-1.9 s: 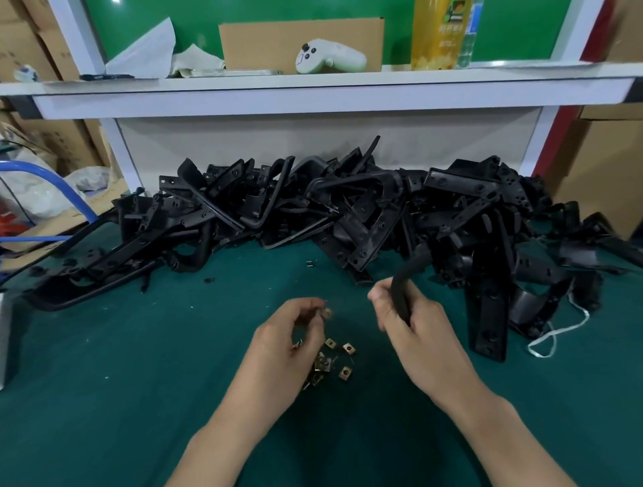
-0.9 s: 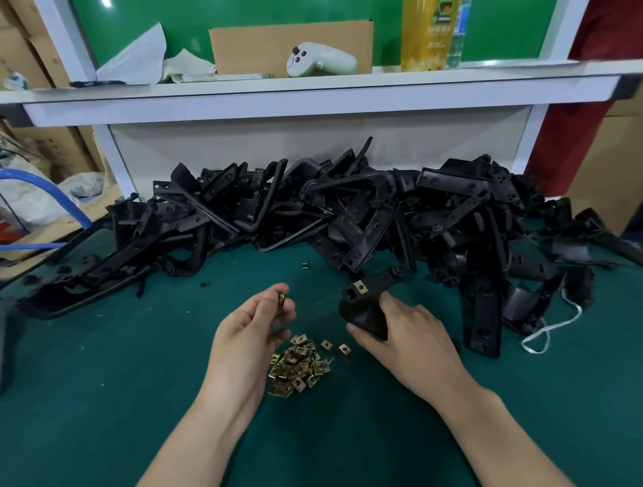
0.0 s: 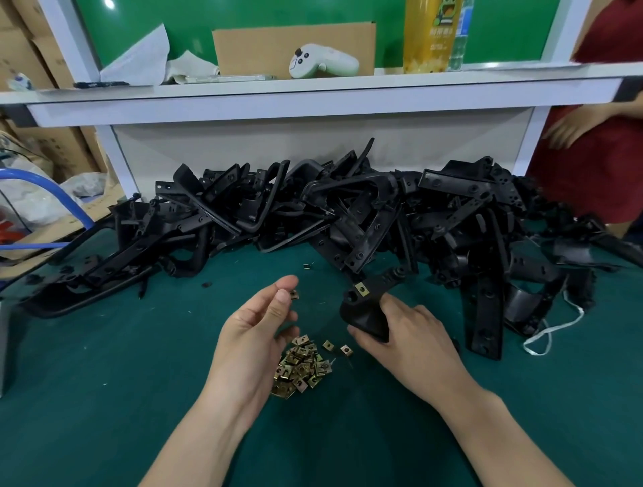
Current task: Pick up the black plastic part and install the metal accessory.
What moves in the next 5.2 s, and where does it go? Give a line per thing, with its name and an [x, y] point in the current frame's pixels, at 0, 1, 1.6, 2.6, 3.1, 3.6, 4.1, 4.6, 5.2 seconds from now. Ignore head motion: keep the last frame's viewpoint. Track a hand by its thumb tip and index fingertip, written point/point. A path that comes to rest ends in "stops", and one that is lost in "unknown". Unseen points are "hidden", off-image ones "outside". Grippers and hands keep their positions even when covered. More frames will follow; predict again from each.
black plastic bracket: [366, 305] [365, 306] [361, 310] [351, 320] [331, 335] [335, 333] [330, 327] stops
small brass clip: [362, 289] [361, 290] [356, 294] [339, 315] [313, 348] stops
small brass clip: [293, 295] [326, 309] [318, 303] [291, 288] [321, 308] [329, 315] stops
left hand: [287, 297]/[299, 281] [321, 313]/[324, 294] [310, 305]/[321, 287] [283, 291]/[299, 288] [314, 302]/[321, 295] [324, 307]/[332, 302] [343, 323]/[334, 304] [345, 329]/[337, 312] [348, 330]/[330, 319]
right hand: [349, 329]/[376, 322] [349, 329]/[376, 321] [345, 335]/[369, 321] [337, 356]/[358, 330] [317, 369]/[323, 342] [313, 367]/[324, 345] [327, 354]/[341, 355] stops

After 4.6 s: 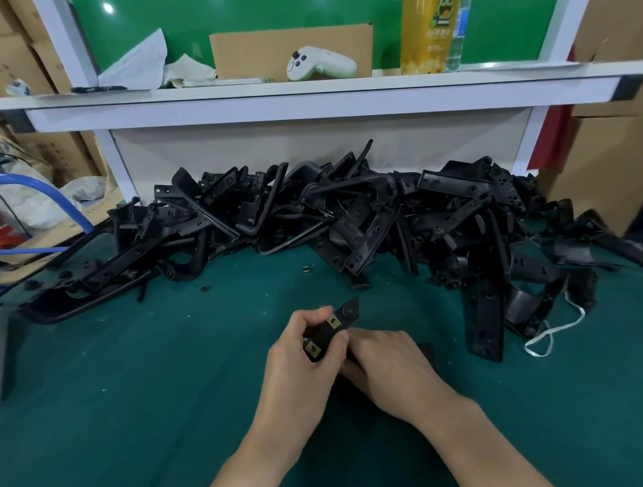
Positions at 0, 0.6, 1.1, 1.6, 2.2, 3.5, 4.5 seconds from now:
black plastic bracket: [329, 333] [326, 333] [326, 336] [325, 335] [341, 312] [341, 314] [397, 350]
small brass clip: [312, 348] [313, 348] [313, 350] [314, 346] [327, 317] [327, 320] [347, 290]
small brass clip: [334, 321] [332, 320] [333, 324] [333, 320] [352, 298] [350, 301] [402, 285]
left hand: [345, 333]/[336, 315] [347, 334]/[329, 323] [347, 337]/[328, 336] [347, 335]/[333, 329] [343, 332]/[322, 312] [339, 336]/[326, 321] [347, 309]/[350, 278]
right hand: [330, 357]/[346, 360] [330, 359]/[340, 359] [327, 360]/[338, 357] [332, 361]/[342, 359] [339, 337]/[345, 330] [344, 348]/[340, 330] [401, 304]/[393, 283]

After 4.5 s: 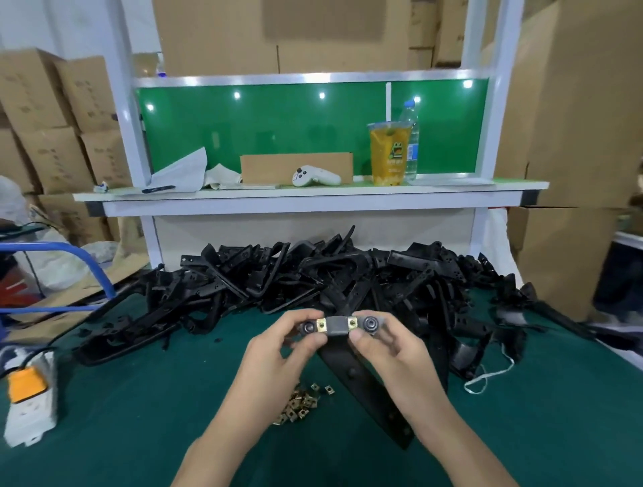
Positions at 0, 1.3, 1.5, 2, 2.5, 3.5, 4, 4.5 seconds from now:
black plastic bracket: [350, 362] [336, 315] [334, 314] [347, 363] [346, 383] [342, 372] [439, 424] outside
small brass clip: [321, 325] [315, 356] [315, 352] [319, 323] [321, 339] hidden hidden hidden
small brass clip: [353, 322] [346, 357] [347, 354] [353, 321] [353, 338] hidden hidden hidden
left hand: [322, 338]/[324, 318] [307, 366]/[301, 350] [309, 358]/[301, 342] [324, 339]/[322, 312] [318, 346]/[328, 336] [331, 386]/[335, 370] [430, 397]/[419, 384] outside
right hand: [351, 333]/[347, 321] [361, 354]/[358, 353] [363, 350]/[357, 343] [348, 330]/[346, 316] [345, 347]/[345, 334] [354, 396]/[343, 376] [438, 377]/[429, 366] outside

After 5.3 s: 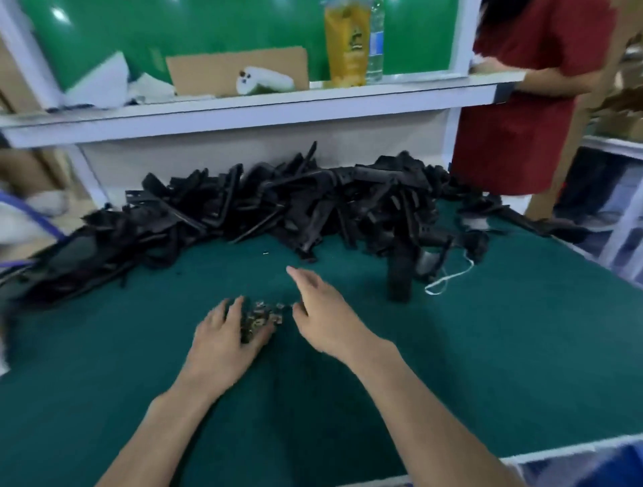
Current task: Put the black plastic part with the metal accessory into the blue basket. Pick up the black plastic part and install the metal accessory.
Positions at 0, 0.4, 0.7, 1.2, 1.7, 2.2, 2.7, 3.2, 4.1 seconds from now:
black plastic bracket: [314, 226] [314, 226] [314, 226] [314, 226] [314, 226] [314, 226] [314, 226] [314, 226] [306, 213]
heap of brass clips: [259, 319] [236, 305] [238, 309] [241, 306] [236, 314] [210, 325] [234, 310] [215, 309] [215, 309]
small brass clip: hidden hidden hidden hidden [305, 306] [312, 287] [319, 267] stops
left hand: [272, 323]/[244, 297] [227, 321]/[235, 312] [209, 314]/[220, 301] [270, 321]/[263, 285] [252, 310]/[256, 307] [289, 303]/[286, 300] [233, 298]/[238, 290] [147, 283]/[149, 272] [293, 221]/[296, 227]
right hand: [294, 301]/[288, 261] [271, 309]/[256, 296] [287, 294]/[272, 289] [303, 303]/[288, 288] [309, 296]/[294, 285] [307, 300]/[302, 295] [320, 265]/[323, 259] [325, 263]/[322, 255] [323, 255]/[315, 249]

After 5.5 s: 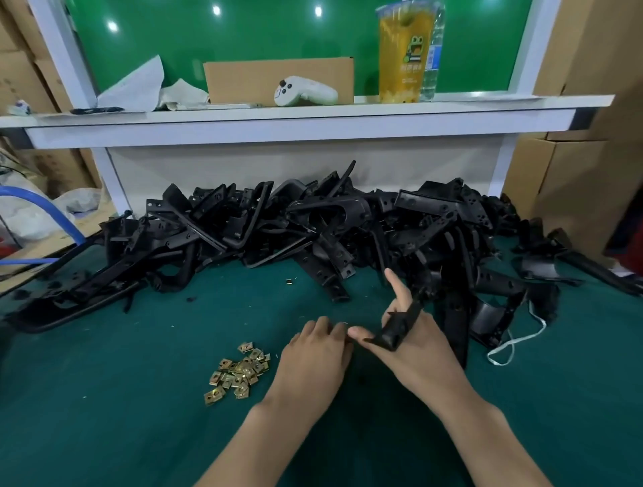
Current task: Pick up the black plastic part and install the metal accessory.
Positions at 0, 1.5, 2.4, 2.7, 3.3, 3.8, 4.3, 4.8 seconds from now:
black plastic bracket: [400, 325] [387, 318] [377, 327] [378, 326] [378, 326] [377, 326] [372, 335] [348, 342]
small brass clip: hidden hidden [317, 311] [319, 313] [306, 311] [314, 309] [316, 308] [331, 313]
left hand: [349, 335]/[344, 326] [344, 318]/[350, 321] [311, 319]/[323, 311] [316, 324]/[321, 307] [310, 321]/[321, 305] [313, 317]/[324, 302] [315, 321]/[321, 299] [326, 311]/[331, 298]
right hand: [351, 331]/[390, 262] [394, 303]/[403, 342] [389, 297]/[405, 345] [392, 296]/[404, 342] [393, 296]/[406, 339] [398, 295]/[404, 333] [393, 300]/[388, 338] [345, 338]/[349, 333]

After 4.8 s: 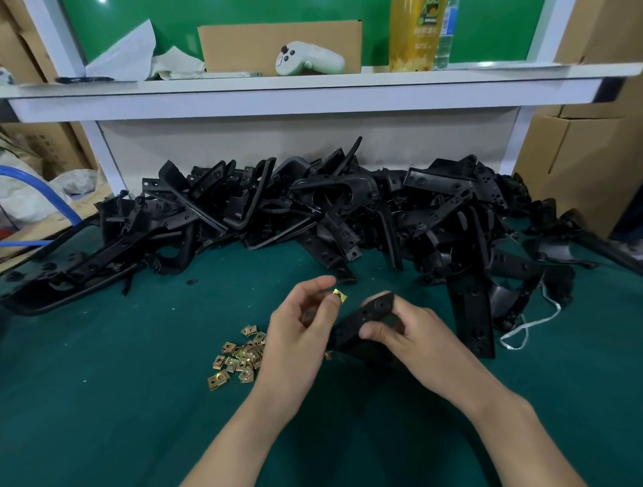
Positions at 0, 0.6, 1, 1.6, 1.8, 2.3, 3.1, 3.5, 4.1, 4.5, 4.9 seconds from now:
black plastic bracket: [362, 327] [364, 324] [362, 323] [366, 324] [371, 311] [404, 287] [385, 301] [383, 301] stops
small brass clip: [340, 296] [360, 309] [360, 307] [364, 314] [381, 295] [420, 268] [399, 279] [396, 280] [393, 282] stops
small brass clip: hidden hidden hidden hidden [342, 351] [344, 352] [320, 290] [314, 291] [317, 287] [322, 291] [323, 294]
left hand: [334, 294]/[340, 280] [352, 304]/[365, 298] [343, 302]/[354, 288] [345, 310]/[368, 306] [322, 295]/[337, 285] [353, 351]/[349, 339] [311, 290]/[323, 284] [310, 289]/[328, 279] [310, 289]/[323, 279] [317, 299]/[328, 280] [320, 301]/[324, 280]
right hand: [356, 323]/[358, 317] [351, 334]/[355, 322] [352, 327]/[354, 315] [353, 330]/[357, 322] [371, 309]/[371, 302] [408, 276]/[412, 285] [387, 291]/[389, 287] [386, 293]/[388, 291] stops

